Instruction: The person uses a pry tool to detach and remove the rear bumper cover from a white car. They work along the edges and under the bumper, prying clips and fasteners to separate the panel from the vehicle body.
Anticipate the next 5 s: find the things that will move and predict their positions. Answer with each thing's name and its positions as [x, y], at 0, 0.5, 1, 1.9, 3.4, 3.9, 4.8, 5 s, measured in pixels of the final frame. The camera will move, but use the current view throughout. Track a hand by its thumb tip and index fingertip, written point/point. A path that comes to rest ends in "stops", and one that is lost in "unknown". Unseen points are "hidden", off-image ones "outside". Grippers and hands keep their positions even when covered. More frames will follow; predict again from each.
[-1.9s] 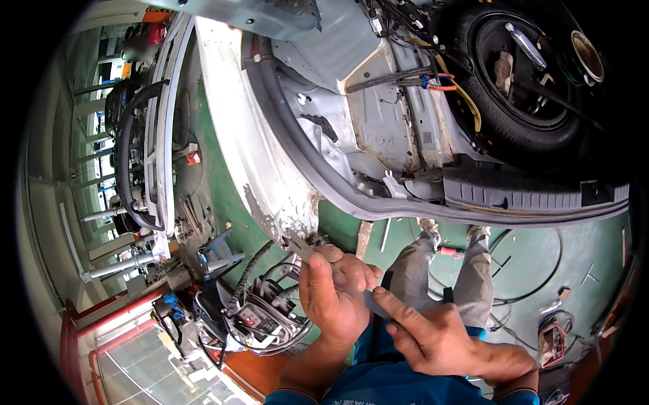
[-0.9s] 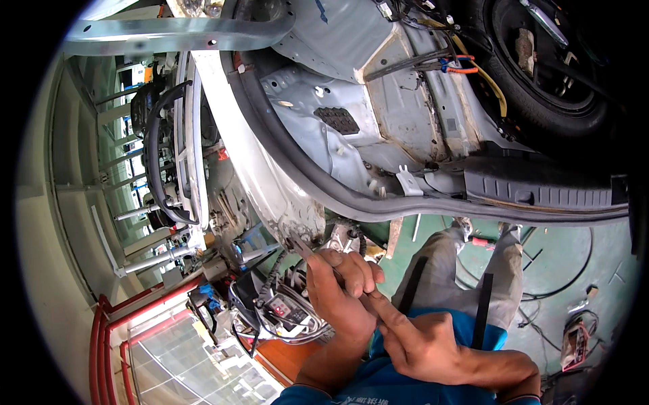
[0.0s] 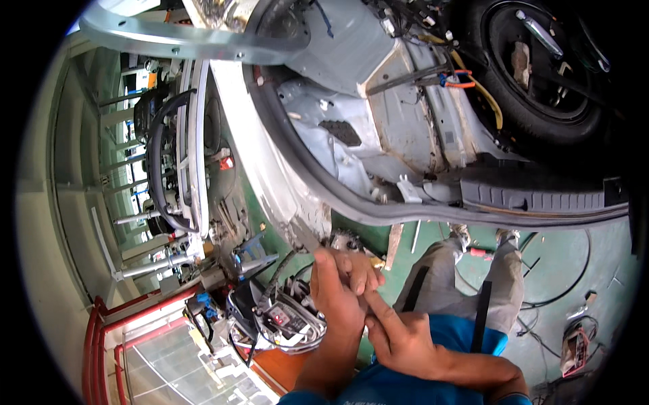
flat metal file: [350, 286] [349, 284] [353, 290] [350, 275] [357, 286] [362, 275] [367, 266] [366, 267]
left hand: [312, 252]/[344, 264] [317, 259]/[350, 269] [315, 260]/[348, 270] [310, 250]/[346, 254] [316, 264]/[344, 267] [321, 256]/[354, 255] [319, 258]/[346, 252] [314, 257]/[341, 252]
right hand: [374, 323]/[369, 292] [379, 329]/[374, 290] [381, 328]/[379, 291] [380, 316]/[375, 278] [426, 330]/[389, 284] [417, 318]/[395, 270] [426, 299]/[393, 248] [416, 289]/[387, 245]

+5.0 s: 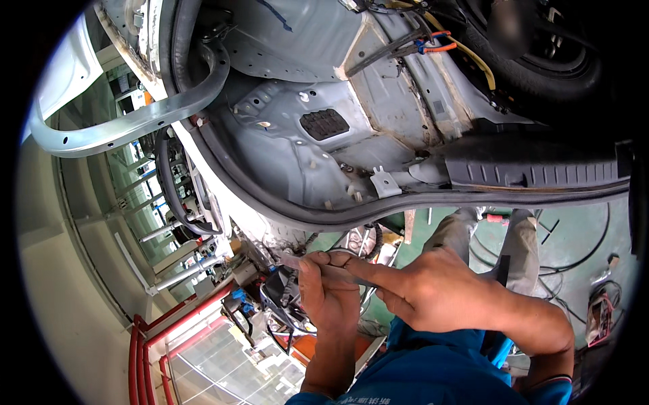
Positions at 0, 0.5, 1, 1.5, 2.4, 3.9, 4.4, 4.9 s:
flat metal file: [340, 274] [335, 288] [322, 296] [315, 291] [316, 279] [334, 243] [345, 271] [326, 290]
left hand: [294, 267]/[318, 259] [300, 276]/[326, 277] [296, 273]/[314, 277] [293, 273]/[306, 275] [295, 270]/[308, 264] [295, 250]/[310, 228] [303, 268]/[328, 257] [291, 273]/[319, 275]
right hand: [391, 294]/[354, 254] [403, 336]/[361, 283] [378, 350]/[329, 291] [358, 342]/[305, 284] [386, 339]/[332, 283] [392, 244]/[356, 240] [408, 295]/[371, 253] [374, 333]/[353, 281]

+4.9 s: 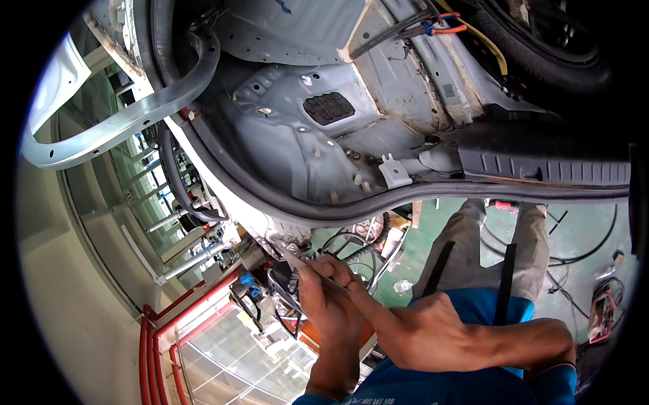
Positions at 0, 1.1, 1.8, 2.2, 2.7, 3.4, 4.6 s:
flat metal file: [333, 288] [336, 292] [324, 291] [321, 302] [325, 300] [325, 298] [357, 288]
left hand: [296, 270]/[325, 272] [302, 273]/[328, 277] [285, 266]/[318, 276] [293, 275]/[322, 283] [296, 271]/[325, 282] [294, 266]/[324, 278] [328, 273]/[354, 274]
right hand: [381, 332]/[360, 279] [387, 338]/[366, 285] [370, 338]/[349, 291] [357, 360]/[343, 310] [359, 355]/[346, 304] [362, 353]/[350, 304] [411, 326]/[387, 287]

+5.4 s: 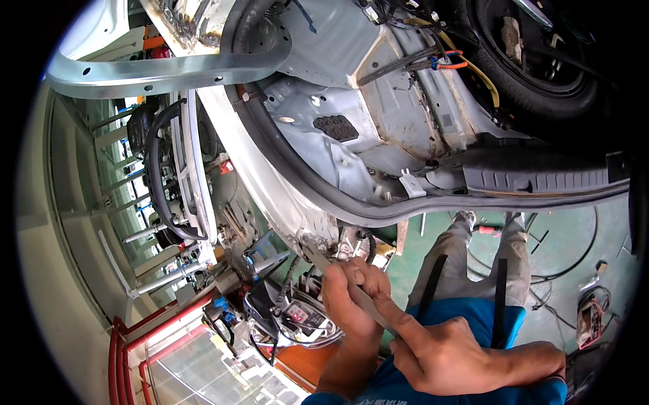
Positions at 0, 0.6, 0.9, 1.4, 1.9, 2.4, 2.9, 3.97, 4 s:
flat metal file: [359, 296] [361, 284] [358, 285] [358, 289] [342, 308] [346, 304] [351, 308] [363, 292] [364, 291]
left hand: [327, 268]/[355, 280] [322, 256]/[354, 266] [317, 254]/[352, 262] [315, 256]/[352, 271] [313, 274]/[341, 302] [314, 270]/[346, 296] [311, 275]/[345, 294] [319, 268]/[352, 282] [321, 265]/[353, 279]
right hand: [401, 350]/[387, 294] [416, 346]/[390, 277] [409, 345]/[389, 280] [403, 338]/[384, 289] [369, 368]/[365, 320] [378, 363]/[370, 311] [389, 363]/[373, 311] [422, 344]/[392, 299] [424, 339]/[396, 298]

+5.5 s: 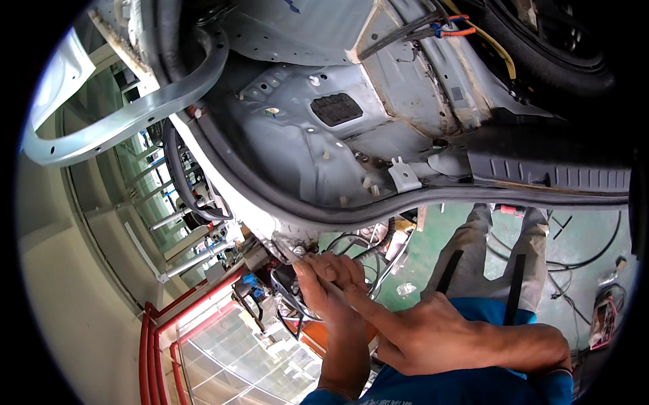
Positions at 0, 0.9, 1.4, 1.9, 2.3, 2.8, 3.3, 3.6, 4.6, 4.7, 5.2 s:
flat metal file: [333, 290] [342, 300] [331, 296] [333, 305] [341, 295] [344, 296] [345, 290] [344, 288] [342, 291] [335, 286] [345, 296]
left hand: [292, 263]/[327, 275] [305, 275]/[346, 288] [300, 276]/[338, 288] [299, 278]/[339, 293] [297, 260]/[331, 275] [306, 268]/[335, 278] [303, 268]/[336, 277] [302, 267]/[335, 275] [300, 270]/[333, 278] [291, 266]/[328, 275] [317, 279]/[355, 289]
right hand: [388, 343]/[359, 286] [397, 365]/[366, 306] [377, 365]/[355, 307] [387, 377]/[353, 320] [388, 344]/[357, 292] [394, 346]/[369, 296] [395, 336]/[367, 279] [396, 333]/[367, 277] [396, 331]/[365, 285] [388, 330]/[358, 285] [398, 363]/[373, 307]

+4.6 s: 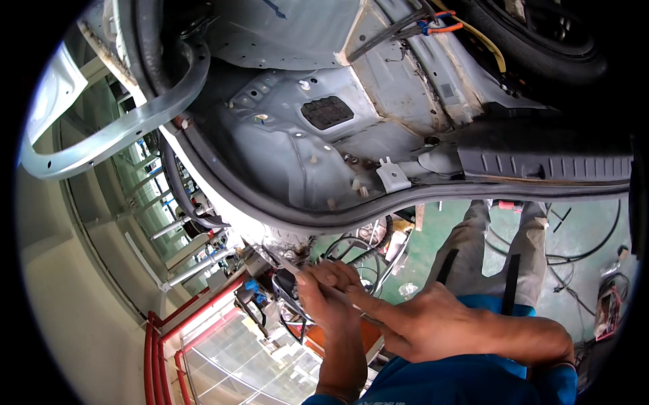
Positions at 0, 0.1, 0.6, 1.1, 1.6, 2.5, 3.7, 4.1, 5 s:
flat metal file: [333, 293] [326, 288] [335, 297] [331, 298] [328, 308] [324, 299] [448, 83] [399, 31] [415, 22]
left hand: [290, 272]/[324, 279] [281, 269]/[319, 277] [307, 281]/[346, 290] [302, 277]/[338, 285] [300, 280]/[333, 294] [283, 258]/[320, 277] [297, 224]/[247, 209] [351, 196]/[275, 206] [356, 189]/[278, 206]
right hand: [389, 331]/[355, 286] [382, 331]/[348, 285] [392, 363]/[363, 307] [383, 361]/[350, 307] [368, 367]/[347, 312] [366, 355]/[343, 299] [460, 94]/[464, 85] [439, 37]/[435, 32] [436, 17]/[427, 10]

